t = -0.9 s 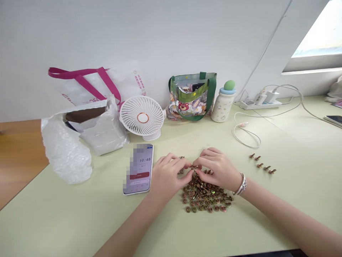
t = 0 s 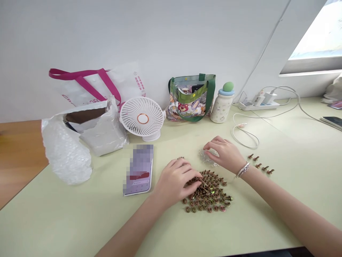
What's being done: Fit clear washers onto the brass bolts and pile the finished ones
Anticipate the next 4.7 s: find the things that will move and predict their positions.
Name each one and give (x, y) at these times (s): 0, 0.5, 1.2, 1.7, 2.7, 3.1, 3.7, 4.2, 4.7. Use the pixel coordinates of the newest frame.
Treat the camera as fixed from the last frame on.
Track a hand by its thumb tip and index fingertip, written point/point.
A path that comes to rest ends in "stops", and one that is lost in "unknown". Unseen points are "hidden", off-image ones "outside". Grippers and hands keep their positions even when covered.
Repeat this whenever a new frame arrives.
brass bolt: hidden hidden (191, 159) (192, 166) (196, 172) hidden hidden hidden hidden
brass bolt: hidden hidden hidden (188, 156) (188, 156) (188, 156) (186, 156) (195, 160) (193, 165)
left hand: (199, 182)/(200, 179) (199, 185)/(205, 187) (188, 166)/(190, 162) (189, 166)/(189, 165) (196, 174)/(192, 173) (203, 190)/(204, 185) (196, 179)/(200, 181) (190, 167)/(190, 162) (191, 168)/(190, 168)
right hand: (207, 152)/(206, 152) (197, 155)/(192, 154) (195, 158)/(194, 158) (195, 168)/(194, 166) (208, 152)/(208, 150) (203, 153)/(199, 152) (190, 158)/(187, 157) (198, 165)/(194, 162) (197, 166)/(193, 169)

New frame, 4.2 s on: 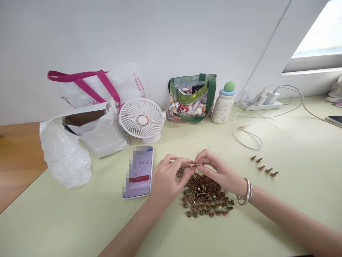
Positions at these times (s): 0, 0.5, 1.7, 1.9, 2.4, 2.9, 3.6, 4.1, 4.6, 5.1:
brass bolt: hidden hidden hidden hidden hidden (198, 171) (196, 175) (195, 170) (195, 170) (203, 182)
left hand: (191, 170)/(191, 165) (192, 171)/(191, 171) (202, 187)/(204, 184) (199, 181)/(201, 181) (195, 177)/(198, 178) (192, 173)/(195, 168) (196, 179)/(195, 176) (194, 174)/(191, 173) (196, 174)/(190, 172) (202, 184)/(200, 180)
right hand: (199, 168)/(195, 165) (198, 169)/(194, 172) (203, 155)/(199, 153) (188, 160)/(184, 159) (186, 162)/(185, 163) (200, 173)/(196, 163) (199, 174)/(195, 165) (200, 172)/(195, 168) (199, 172)/(199, 171) (211, 155)/(208, 154)

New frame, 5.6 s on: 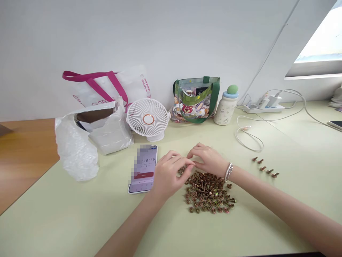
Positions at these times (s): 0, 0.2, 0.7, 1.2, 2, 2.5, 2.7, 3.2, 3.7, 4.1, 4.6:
brass bolt: hidden hidden (197, 164) (195, 166) (196, 167) (196, 167) (198, 166) (206, 184) hidden hidden hidden
brass bolt: hidden hidden hidden hidden hidden hidden hidden hidden hidden (189, 159) (199, 168)
left hand: (191, 166)/(194, 167) (190, 165)/(191, 167) (193, 167)/(195, 166) (194, 168)/(193, 168) (194, 169)/(192, 170) (193, 169)/(193, 171) (193, 169)/(193, 172) (203, 185)/(207, 184) (187, 162)/(191, 162) (187, 161)/(189, 158) (199, 172)/(195, 169)
right hand: (193, 163)/(190, 162) (189, 164)/(189, 164) (200, 165)/(199, 164) (199, 165)/(200, 166) (199, 167)/(198, 168) (201, 168)/(198, 168) (203, 164)/(201, 164) (214, 153)/(213, 152) (189, 160)/(186, 159) (191, 158)/(191, 159) (204, 167)/(205, 168)

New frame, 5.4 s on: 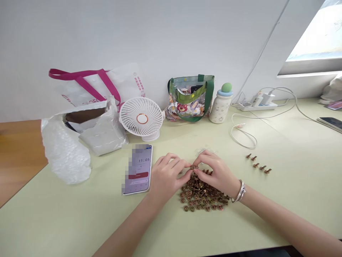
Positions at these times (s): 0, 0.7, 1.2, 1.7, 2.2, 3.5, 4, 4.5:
left hand: (189, 168)/(188, 168) (191, 168)/(189, 169) (191, 169)/(188, 168) (191, 170)/(189, 171) (192, 174)/(194, 175) (191, 169)/(189, 167) (191, 169)/(187, 168) (189, 167)/(187, 168)
right hand: (197, 170)/(195, 170) (197, 167)/(194, 167) (195, 169)/(195, 168) (204, 158)/(202, 157) (197, 157)/(193, 156) (197, 163)/(195, 165) (195, 168)/(195, 169) (195, 168)/(194, 167)

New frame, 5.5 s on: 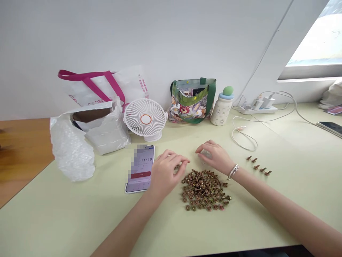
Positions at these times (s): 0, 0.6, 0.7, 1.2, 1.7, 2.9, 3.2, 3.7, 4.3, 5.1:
brass bolt: hidden hidden (187, 159) (192, 165) (193, 166) (194, 166) (193, 164) (194, 165) (200, 173) hidden
left hand: (185, 162)/(189, 164) (182, 159)/(184, 160) (184, 161)/(186, 159) (190, 166)/(190, 164) (192, 167)/(189, 167) (192, 167)/(190, 167) (191, 166)/(190, 167) (191, 166)/(189, 168) (196, 175)/(200, 175) (186, 162)/(188, 160)
right hand: (200, 155)/(197, 154) (185, 159)/(186, 159) (190, 160)/(189, 160) (197, 165)/(195, 165) (195, 168)/(196, 166) (196, 167)/(195, 166) (196, 168)/(194, 165) (198, 165)/(198, 165) (208, 154)/(206, 152) (192, 160)/(192, 161)

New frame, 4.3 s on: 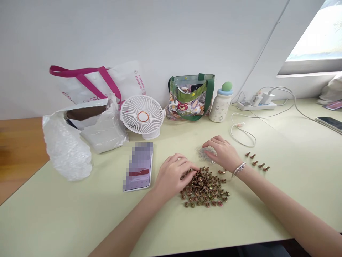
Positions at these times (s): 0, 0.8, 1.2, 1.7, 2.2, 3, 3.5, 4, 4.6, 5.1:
brass bolt: hidden (187, 157) (192, 161) (192, 162) (191, 163) (192, 163) (195, 166) (193, 165) stops
left hand: (194, 172)/(198, 172) (184, 159)/(186, 158) (189, 164)/(189, 162) (189, 164)/(187, 163) (190, 164)/(187, 164) (190, 165)/(187, 165) (191, 167)/(190, 168) (191, 166)/(191, 167) (190, 167)/(189, 168) (189, 164)/(190, 161)
right hand: (206, 151)/(205, 149) (190, 157)/(190, 158) (196, 163)/(196, 161) (193, 165)/(193, 163) (193, 165)/(193, 162) (194, 164)/(194, 163) (197, 166)/(196, 165) (198, 164)/(195, 163) (197, 164)/(195, 163) (194, 164)/(193, 164)

